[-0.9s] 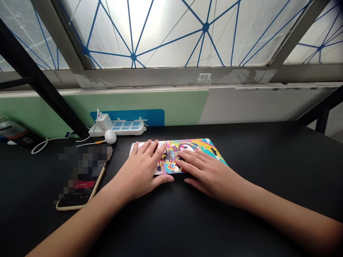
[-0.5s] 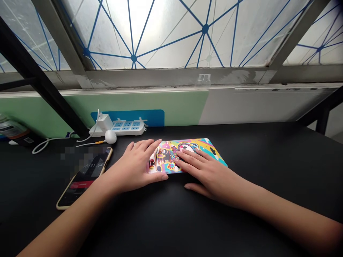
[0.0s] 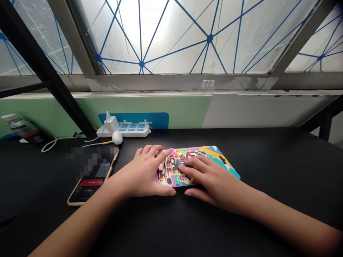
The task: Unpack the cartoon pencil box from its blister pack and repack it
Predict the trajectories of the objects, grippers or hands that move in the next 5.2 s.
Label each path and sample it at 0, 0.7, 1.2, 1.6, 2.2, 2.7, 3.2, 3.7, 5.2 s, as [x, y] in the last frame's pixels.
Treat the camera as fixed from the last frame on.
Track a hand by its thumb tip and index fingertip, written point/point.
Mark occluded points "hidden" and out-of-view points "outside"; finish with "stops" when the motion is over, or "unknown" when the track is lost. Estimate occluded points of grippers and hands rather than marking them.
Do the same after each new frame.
cartoon printed backing card: [185, 166] [186, 167] [216, 164] [218, 159] [213, 155] [262, 159] [205, 206] [170, 192] [171, 176]
clear plastic blister tray: hidden hidden [161, 173] [167, 170] [156, 160] [162, 153] [170, 150] [171, 148] [168, 150]
green cartoon pencil box: hidden hidden [162, 172] [168, 170] [161, 160] [163, 153] [169, 150] [170, 149] [182, 203]
left hand: [173, 192]/[173, 151] [168, 191]/[175, 151] [165, 191]/[171, 151] [169, 186]/[172, 154] [175, 166]/[165, 147] [160, 156]/[157, 142] [167, 153]/[167, 145] [159, 153]/[158, 146] [151, 213]/[164, 204]
right hand: [187, 192]/[179, 171] [169, 209]/[161, 172] [210, 204]/[193, 168] [200, 186]/[190, 163] [181, 169]/[170, 157] [229, 162]/[208, 153] [163, 247]/[154, 219] [160, 179]/[161, 180] [224, 205]/[212, 202]

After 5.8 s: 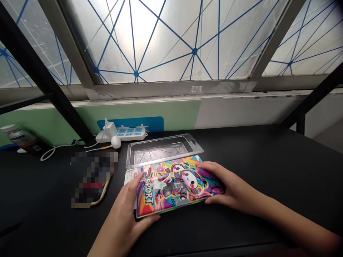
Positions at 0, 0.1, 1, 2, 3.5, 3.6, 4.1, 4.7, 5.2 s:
green cartoon pencil box: [177, 189] [176, 189] [176, 189] [171, 183] [174, 188] [175, 188] [174, 181] [167, 140] [161, 150]
left hand: [149, 208]/[142, 173] [149, 207]/[141, 171] [144, 197]/[141, 179] [144, 193]/[140, 173] [142, 204]/[137, 174] [141, 202]/[135, 174] [143, 205]/[129, 169] [150, 148]/[141, 132] [144, 158]/[138, 146]
right hand: [207, 200]/[198, 167] [208, 202]/[197, 170] [208, 187]/[201, 170] [198, 170]/[193, 162] [230, 234]/[203, 171] [226, 220]/[207, 164] [210, 188]/[202, 161] [196, 145]/[194, 133] [189, 152]/[184, 144]

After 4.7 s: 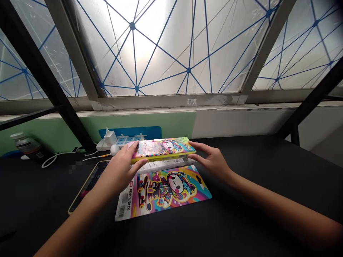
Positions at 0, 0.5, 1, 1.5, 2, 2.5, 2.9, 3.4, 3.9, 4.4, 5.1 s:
cartoon printed backing card: [163, 191] [163, 191] [165, 193] [168, 193] [174, 205] [199, 174] [204, 175] [216, 172] [223, 174] [221, 176] [220, 182]
clear plastic blister tray: [161, 163] [161, 163] [161, 157] [158, 159] [155, 156] [152, 166] [151, 170] [153, 172] [153, 176] [152, 177] [161, 180]
green cartoon pencil box: [162, 149] [158, 159] [159, 158] [158, 159] [154, 156] [151, 168] [150, 171] [152, 173] [152, 177] [152, 178] [159, 181]
left hand: [145, 156]/[138, 141] [141, 166]/[135, 154] [160, 170]/[156, 153] [161, 165]/[155, 151] [155, 162]/[151, 151] [156, 163]/[152, 165] [161, 172]/[159, 159] [162, 175]/[161, 162] [165, 179]/[160, 169] [166, 179]/[160, 170] [175, 179]/[172, 162]
right hand: [190, 155]/[188, 143] [184, 161]/[180, 153] [178, 214]/[165, 185] [175, 206]/[171, 180] [178, 183]/[183, 179] [196, 155]/[203, 161] [187, 162]/[190, 160] [193, 158]/[194, 157] [192, 160]/[197, 163] [190, 162]/[195, 164] [184, 163]/[187, 166]

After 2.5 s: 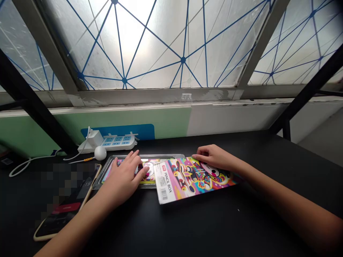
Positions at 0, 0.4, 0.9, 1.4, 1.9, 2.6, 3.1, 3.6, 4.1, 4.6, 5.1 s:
cartoon printed backing card: [196, 176] [201, 178] [214, 174] [222, 176] [220, 179] [219, 186] [222, 181] [213, 182] [174, 186] stops
clear plastic blister tray: [142, 172] [141, 177] [144, 179] [143, 184] [142, 185] [152, 191] [168, 185] [159, 187] [161, 193] hidden hidden
green cartoon pencil box: [142, 173] [140, 177] [143, 179] [142, 185] [142, 185] [151, 191] [164, 186] [156, 187] hidden hidden hidden
left hand: [147, 167]/[143, 169] [153, 178]/[151, 162] [154, 181]/[153, 166] [158, 186]/[153, 174] [159, 187]/[153, 175] [169, 187]/[165, 166] [150, 164]/[151, 156] [113, 152]/[127, 150] [111, 152]/[127, 151] [135, 170]/[138, 152] [138, 165]/[133, 150]
right hand: [192, 156]/[200, 162] [183, 165]/[185, 161] [189, 160]/[189, 158] [188, 162]/[193, 165] [186, 164]/[191, 166] [179, 166]/[182, 169] [192, 169]/[196, 168] [184, 182]/[183, 167] [124, 191]/[138, 172] [178, 172]/[179, 166] [176, 172]/[181, 169]

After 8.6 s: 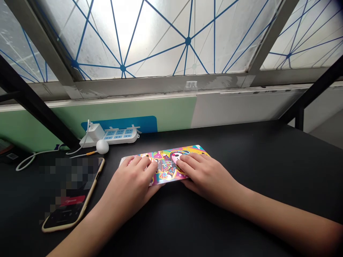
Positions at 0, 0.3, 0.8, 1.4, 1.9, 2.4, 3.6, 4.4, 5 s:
cartoon printed backing card: [167, 166] [167, 167] [170, 168] [170, 168] [172, 167] [199, 164] [233, 159] [173, 195] [170, 193]
clear plastic blister tray: hidden hidden hidden hidden hidden [147, 173] [153, 168] [160, 159] [162, 157]
green cartoon pencil box: hidden hidden hidden hidden hidden [147, 173] [150, 168] [159, 159] [160, 157]
left hand: [157, 179]/[156, 169] [163, 191]/[162, 156] [159, 189]/[158, 154] [153, 192]/[155, 154] [152, 190]/[156, 154] [154, 192]/[155, 155] [152, 177]/[158, 160] [152, 164]/[155, 156] [150, 164]/[154, 153]
right hand: [183, 175]/[177, 165] [182, 180]/[176, 166] [163, 207]/[157, 168] [151, 212]/[143, 169] [157, 210]/[146, 169] [202, 202]/[180, 164] [213, 167]/[194, 162] [134, 252]/[135, 212] [135, 231]/[135, 210]

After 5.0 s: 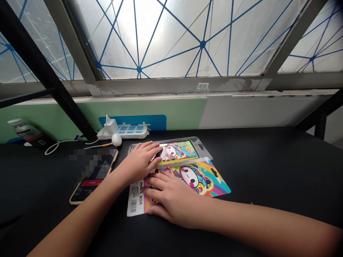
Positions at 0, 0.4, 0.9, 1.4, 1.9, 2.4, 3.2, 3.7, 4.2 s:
cartoon printed backing card: [177, 186] [170, 169] stops
green cartoon pencil box: [169, 153] [167, 153] [168, 152] [168, 149] [170, 200] [173, 196] [182, 205] [176, 193] [178, 190]
left hand: [159, 158]/[163, 149] [159, 156]/[161, 146] [159, 156]/[159, 144] [151, 157]/[153, 145] [145, 214]/[151, 192] [142, 213]/[131, 172] [140, 214]/[136, 177] [139, 200]/[144, 182] [150, 207]/[141, 175]
right hand: [146, 212]/[145, 196] [171, 158]/[171, 159] [177, 157]/[179, 147] [187, 155]/[186, 147] [205, 204]/[196, 197] [206, 213]/[196, 176] [227, 184]/[209, 166] [216, 206]/[206, 179] [206, 176]/[204, 170]

